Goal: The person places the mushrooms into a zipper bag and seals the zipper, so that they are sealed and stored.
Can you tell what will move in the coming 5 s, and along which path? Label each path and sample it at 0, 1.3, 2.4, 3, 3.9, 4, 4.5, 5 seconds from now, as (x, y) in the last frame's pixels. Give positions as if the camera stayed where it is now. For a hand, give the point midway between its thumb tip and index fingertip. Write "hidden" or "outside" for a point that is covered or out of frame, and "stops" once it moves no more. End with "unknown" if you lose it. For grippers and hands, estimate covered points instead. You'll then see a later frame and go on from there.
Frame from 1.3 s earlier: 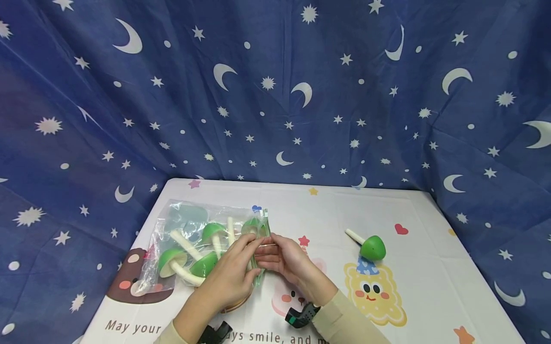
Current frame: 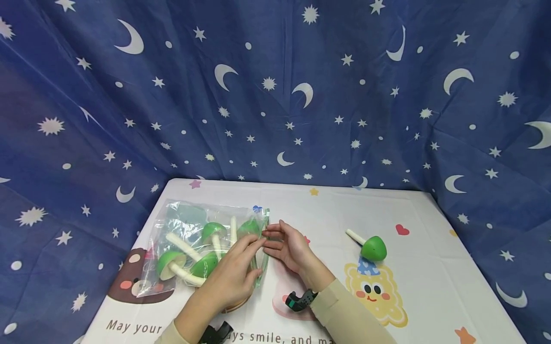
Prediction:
right hand: (271, 225) (271, 225) (296, 222) (327, 216) (367, 219) (370, 220) (374, 228) (372, 238)

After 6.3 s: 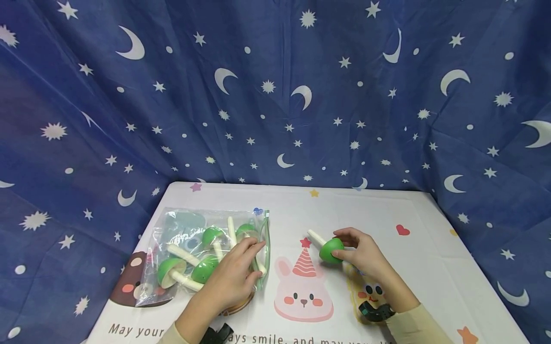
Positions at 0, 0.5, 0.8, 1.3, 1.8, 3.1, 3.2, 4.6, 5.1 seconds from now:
green-capped toy mushroom: (328, 247) (301, 248) (289, 246) (279, 244) (271, 244) (263, 243) (263, 243) (255, 239) (262, 241)
right hand: (331, 242) (306, 244) (293, 243) (283, 241) (273, 240) (263, 243) (262, 242) (265, 243) (273, 245)

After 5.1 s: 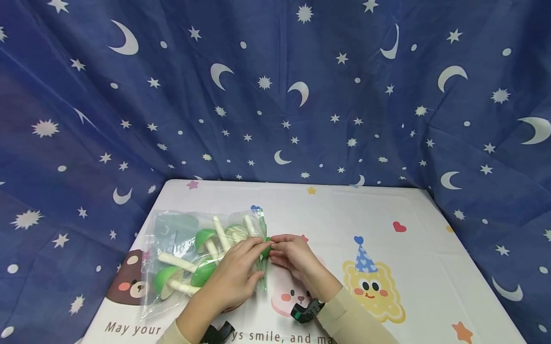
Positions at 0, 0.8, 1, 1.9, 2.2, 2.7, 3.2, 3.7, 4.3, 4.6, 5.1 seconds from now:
green-capped toy mushroom: (259, 238) (251, 233) (250, 232) (246, 231) (243, 235) stops
left hand: (267, 257) (266, 255) (265, 256) (264, 257) (261, 257) (261, 256) (261, 254) (259, 251) (260, 247) (255, 234) (251, 205)
right hand: (270, 242) (267, 243) (266, 244) (258, 250) (257, 249) (265, 260) (260, 269) stops

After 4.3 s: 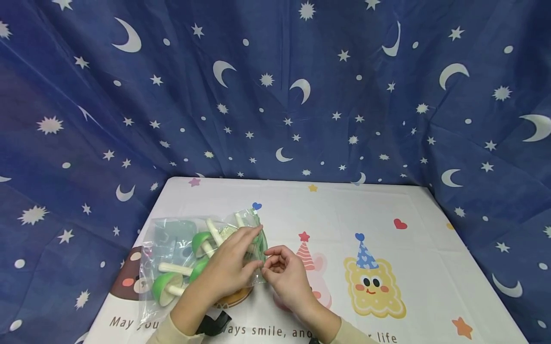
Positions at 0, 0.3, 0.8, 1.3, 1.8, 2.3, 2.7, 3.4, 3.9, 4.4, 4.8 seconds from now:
clear zipper bag of toy mushrooms: (200, 258) (198, 254) (211, 258) (216, 257) (218, 257) (219, 258) (222, 256) (229, 252) (236, 254) (245, 253) (249, 254)
green-capped toy mushroom: (248, 225) (248, 225) (248, 225) (248, 225) (253, 235) (252, 234) (249, 230) (248, 225) (253, 226) (266, 226) (272, 228)
left hand: (262, 243) (258, 230) (253, 202) (255, 200) (259, 204) (258, 200) (256, 193) (254, 178) (258, 176) (269, 181) (275, 184)
right hand: (262, 263) (263, 263) (263, 263) (265, 264) (268, 265) (270, 267) (274, 266) (283, 265) (293, 262) (304, 263) (310, 250)

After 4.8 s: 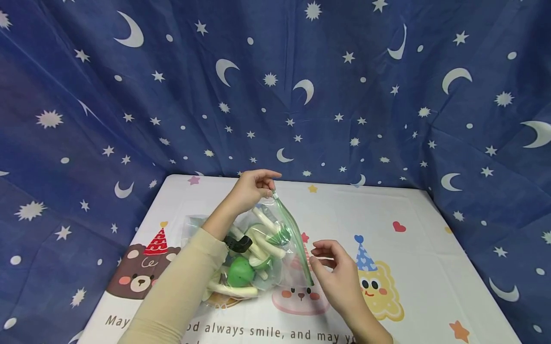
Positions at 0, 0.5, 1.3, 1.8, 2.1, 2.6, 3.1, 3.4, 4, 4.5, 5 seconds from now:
clear zipper bag of toy mushrooms: (248, 254) (248, 254) (249, 254) (249, 254) (249, 254) (247, 252) (244, 251) (242, 250) (239, 248) stops
green-capped toy mushroom: (277, 230) (278, 232) (278, 231) (278, 231) (277, 230) (273, 228) (269, 226) (267, 225) (263, 223) stops
left hand: (276, 184) (277, 187) (278, 189) (278, 187) (275, 186) (270, 182) (264, 179) (261, 176) (254, 172) (250, 171) (249, 172)
right hand: (311, 252) (302, 216) (280, 200) (279, 201) (279, 204) (279, 209) (278, 212) (278, 214) (278, 219) (282, 226) (286, 234)

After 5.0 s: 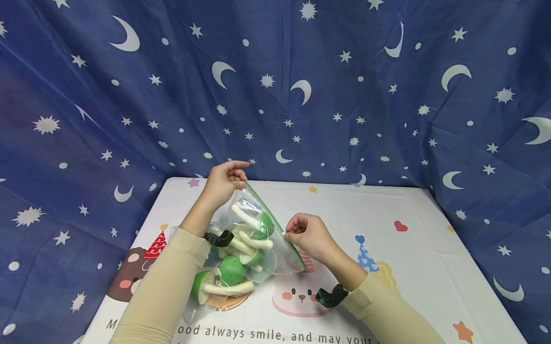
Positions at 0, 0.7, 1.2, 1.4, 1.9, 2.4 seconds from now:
green-capped toy mushroom: (259, 224) (257, 222) (259, 221) (261, 223) (268, 227) (273, 232)
left hand: (248, 174) (244, 175) (244, 176) (247, 177) (258, 183) (269, 190)
right hand: (285, 235) (296, 247) (303, 255) (306, 258) (308, 267) (308, 276)

